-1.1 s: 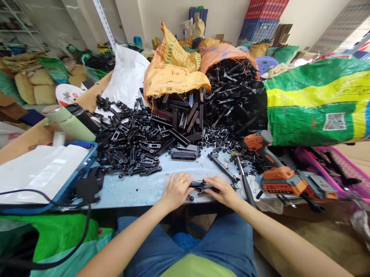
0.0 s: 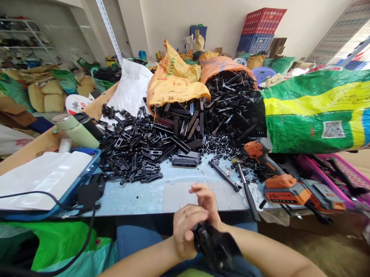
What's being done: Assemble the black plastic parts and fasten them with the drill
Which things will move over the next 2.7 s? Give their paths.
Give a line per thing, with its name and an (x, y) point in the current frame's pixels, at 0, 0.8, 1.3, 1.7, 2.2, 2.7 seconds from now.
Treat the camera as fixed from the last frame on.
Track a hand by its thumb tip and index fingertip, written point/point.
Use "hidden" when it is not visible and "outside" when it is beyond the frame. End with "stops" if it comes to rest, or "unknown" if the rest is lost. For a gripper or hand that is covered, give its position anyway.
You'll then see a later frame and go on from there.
short black plastic link: hidden (121, 165) (166, 178) (189, 181) (188, 179) (189, 191)
black plastic channel bar: hidden (198, 152) (198, 185) (201, 188) (194, 186) (209, 195)
left hand: (192, 237)/(210, 217) (136, 162)/(130, 162) (171, 176)/(166, 178) (188, 185)/(191, 174) (185, 186)/(187, 175) (188, 195)/(194, 188)
right hand: (216, 204)/(198, 196) (203, 161)/(203, 157) (195, 181)/(192, 170) (198, 182)/(192, 171) (196, 188)/(191, 174) (214, 197)/(215, 192)

